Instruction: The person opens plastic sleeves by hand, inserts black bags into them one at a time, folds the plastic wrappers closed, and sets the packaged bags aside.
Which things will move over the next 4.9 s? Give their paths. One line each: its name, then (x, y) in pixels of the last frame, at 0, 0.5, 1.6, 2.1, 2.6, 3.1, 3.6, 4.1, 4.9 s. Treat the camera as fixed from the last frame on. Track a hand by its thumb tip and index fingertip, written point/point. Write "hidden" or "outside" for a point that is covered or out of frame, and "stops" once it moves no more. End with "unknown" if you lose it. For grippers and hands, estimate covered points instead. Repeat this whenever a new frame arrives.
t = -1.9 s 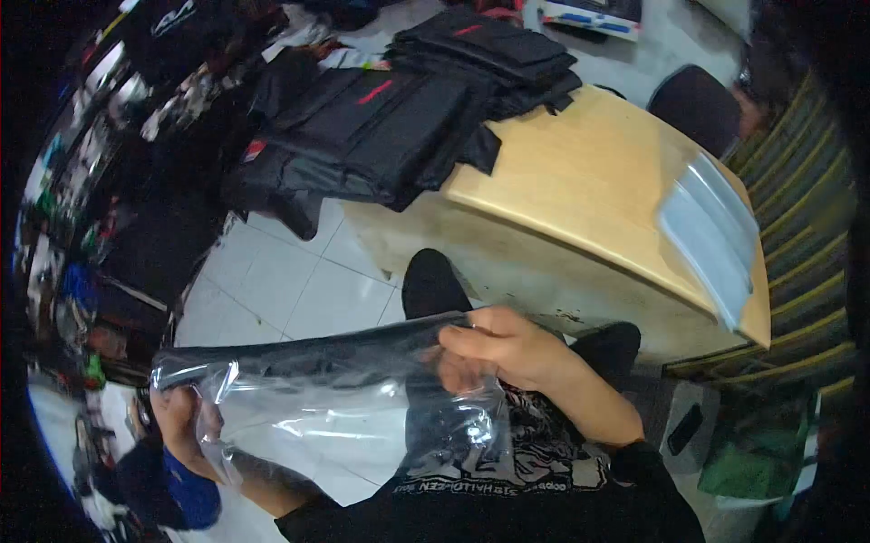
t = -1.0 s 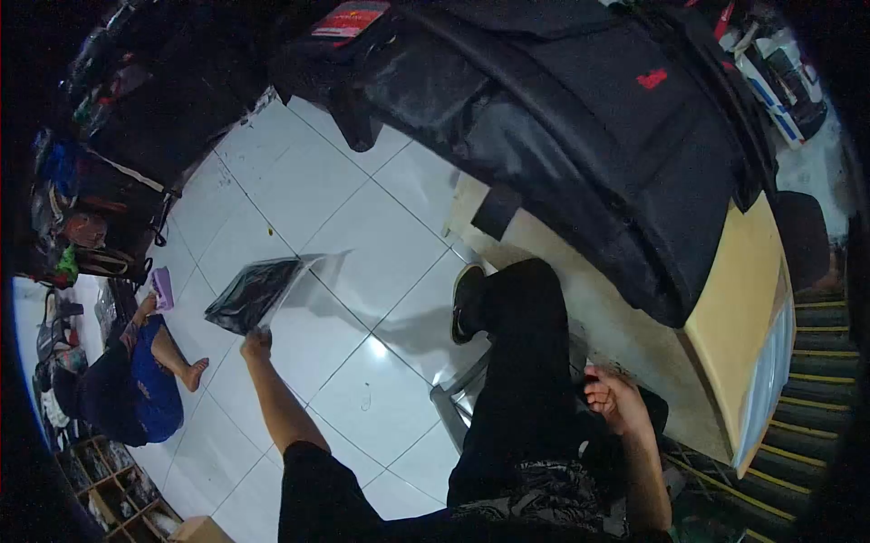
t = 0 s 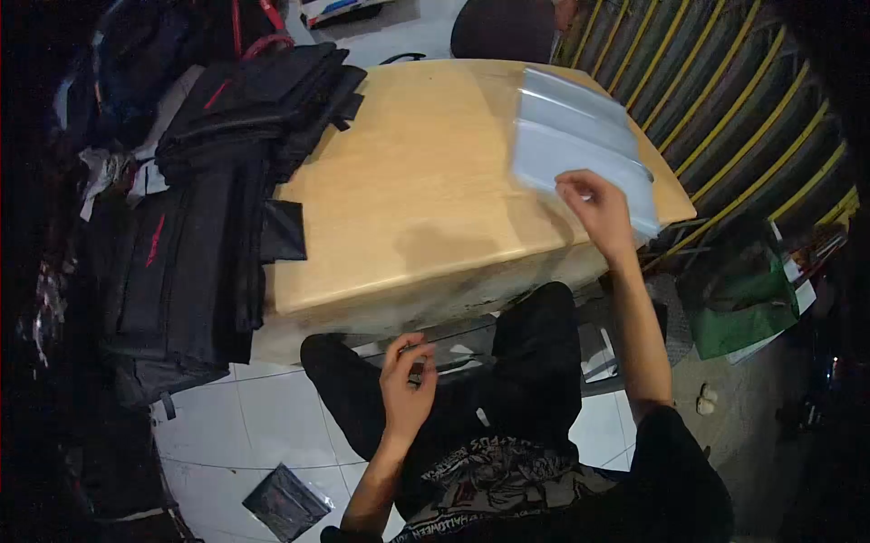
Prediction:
clear plastic sleeve: (582, 147) (576, 153) (701, 70) (641, 93) (447, 149) (435, 130) (454, 139) (479, 141) (521, 148)
left hand: (429, 364)/(432, 348) (456, 350)/(462, 340) (590, 124)/(583, 63) (517, 240)/(517, 206) (392, 246)/(369, 236) (374, 173)/(361, 174) (420, 179)/(403, 132) (474, 167)/(457, 180) (537, 222)/(575, 188)
right hand: (563, 186)/(561, 179) (583, 157)/(585, 161) unknown

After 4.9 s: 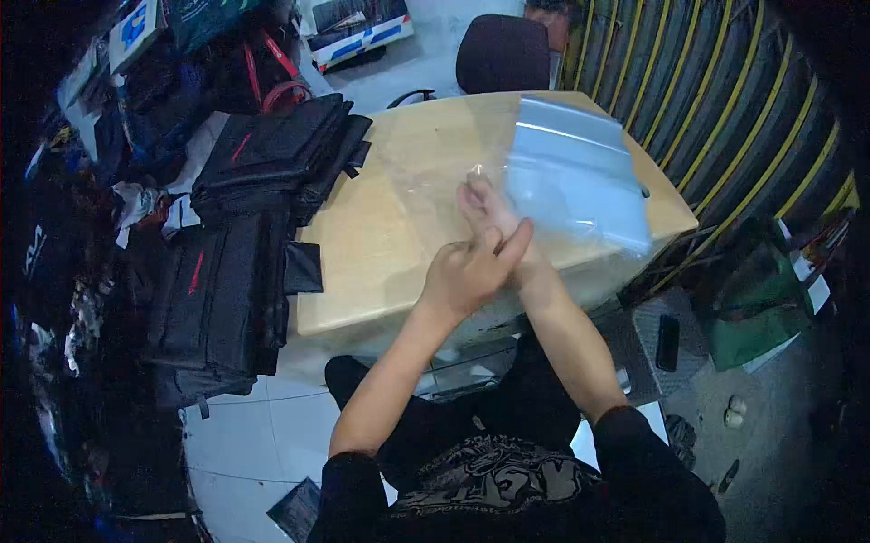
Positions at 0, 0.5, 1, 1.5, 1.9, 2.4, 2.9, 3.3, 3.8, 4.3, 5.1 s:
clear plastic sleeve: (496, 187) (508, 184) (511, 190) (526, 217) (536, 198) (502, 219) (458, 237) (448, 240) (447, 238) (443, 199) (430, 181)
left hand: (500, 256)/(527, 223) (500, 279)/(525, 247) (500, 315)/(530, 277) (532, 348)/(561, 322) (575, 356)/(574, 338) (488, 170)/(469, 154) (366, 160)/(352, 156) (384, 133)/(360, 124) (396, 131)/(377, 127) (442, 155)/(426, 151) (440, 285)/(424, 245)
right hand: (478, 175)/(474, 175) (504, 94)/(474, 110) (463, 90)/(464, 97) (499, 115)/(498, 124) (477, 72)/(481, 81) (450, 86)/(452, 98) (473, 99)/(477, 94) (427, 136)/(451, 106) (431, 160)/(443, 126) (398, 131)/(451, 108) (418, 159)/(429, 136)

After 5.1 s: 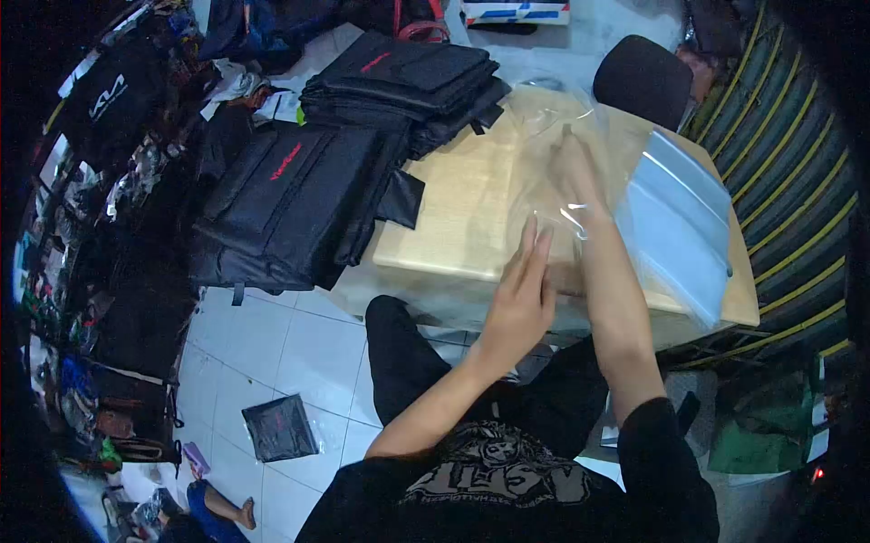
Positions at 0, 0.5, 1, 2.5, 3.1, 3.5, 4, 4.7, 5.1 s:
clear plastic sleeve: (564, 170) (547, 179) (547, 179) (547, 179) (547, 179) (547, 179) (547, 179) (547, 179) (546, 164)
black ViewSonic bag: (296, 190) (296, 190) (288, 200) (299, 291) (359, 310) (365, 304) (347, 288) (678, 362) (556, 356)
left hand: (546, 272)/(551, 228) (365, 294)/(374, 282) (223, 291)/(228, 290) (242, 375)/(233, 351) (273, 360)/(251, 324) (283, 363)/(237, 325) (375, 394)/(299, 358) (519, 293)/(548, 237) (539, 228)/(537, 215)
right hand: (552, 144)/(567, 127) (461, 334)/(442, 304) (317, 256)/(289, 246) (342, 302)/(335, 255) (423, 311)/(438, 236) (433, 321)/(441, 252) (376, 372)/(410, 272) (658, 419)/(711, 368) (572, 428)/(611, 346)

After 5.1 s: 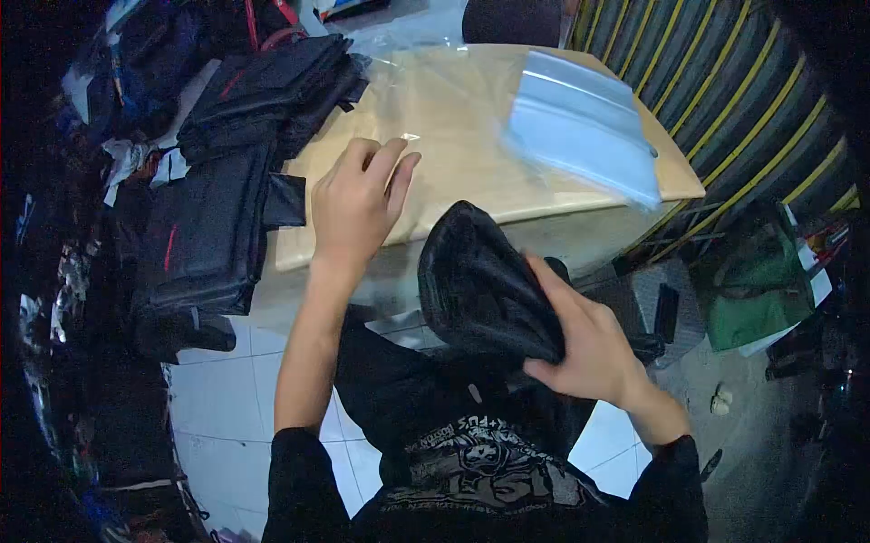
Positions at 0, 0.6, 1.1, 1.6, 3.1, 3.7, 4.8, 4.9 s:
clear plastic sleeve: (419, 111) (447, 108) (432, 102) (428, 109) (420, 114) (423, 121) (427, 122) (427, 127)
black ViewSonic bag: (492, 292) (530, 264) (515, 261) (493, 229) (481, 250) (506, 227) (489, 217) (491, 215)
left hand: (408, 161)/(400, 147) (456, 163)/(446, 145) (445, 161)/(444, 143) (472, 156)/(481, 122) (505, 133)/(509, 117) (397, 195)/(407, 174) (413, 209)/(383, 183) (410, 224)/(385, 195)
right hand: (536, 359)/(537, 251) (500, 235)/(533, 149) (459, 177)/(499, 113) (503, 163)/(519, 152) (523, 348)/(526, 315) (599, 281)/(586, 263) (575, 281)/(560, 269) (578, 277)/(565, 265)

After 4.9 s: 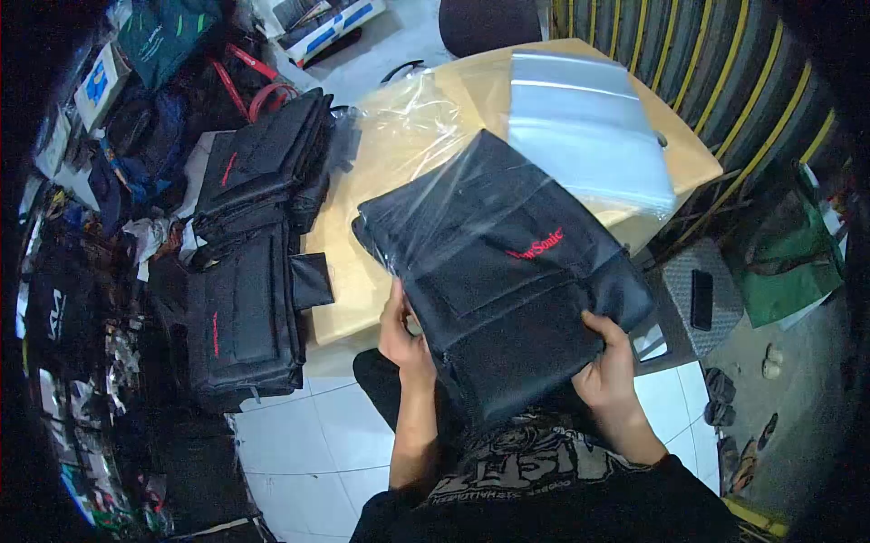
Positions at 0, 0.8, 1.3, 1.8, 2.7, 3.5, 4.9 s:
clear plastic sleeve: (428, 170) (434, 171) (474, 221) (474, 218) (460, 242) (468, 250) (465, 256)
black ViewSonic bag: (500, 271) (479, 269) (469, 211) (468, 194) (450, 214) (454, 221) (453, 226)
left hand: (423, 303)/(395, 282) (539, 215)/(539, 200) (625, 284)/(634, 268) (521, 343)/(540, 314) (393, 367)/(375, 349) (420, 388)/(413, 375) (400, 340)/(409, 349)
right hand: (592, 318)/(578, 308) (547, 324)/(559, 285) (539, 220)/(513, 224) (546, 204)/(505, 204) (588, 327)/(592, 311) (599, 317)/(615, 294) (580, 271)/(572, 284)

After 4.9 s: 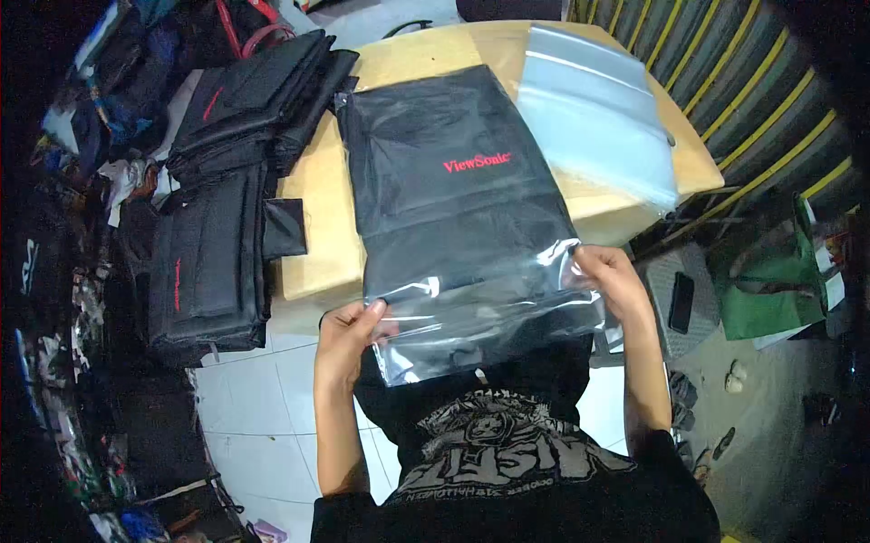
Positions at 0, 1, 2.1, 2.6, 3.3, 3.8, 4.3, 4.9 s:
clear plastic sleeve: (459, 217) (454, 217) (258, 519) (221, 473) (301, 433) (314, 433) (338, 428) (338, 428)
black ViewSonic bag: (451, 183) (447, 193) (249, 514) (222, 470) (298, 434) (311, 434) (333, 428) (333, 428)
left hand: (377, 302)/(386, 313) (384, 306)/(390, 308) outside (212, 508)/(213, 502) (334, 471)/(336, 481) (319, 428)/(319, 426) (322, 369)/(320, 361) (518, 177)/(520, 172)
right hand: (579, 251)/(567, 264) (578, 255)/(573, 266) (273, 485)/(260, 458) (341, 369)/(338, 369) (418, 349)/(420, 348) (567, 183)/(565, 171) (596, 141)/(604, 139) (609, 119)/(617, 123)

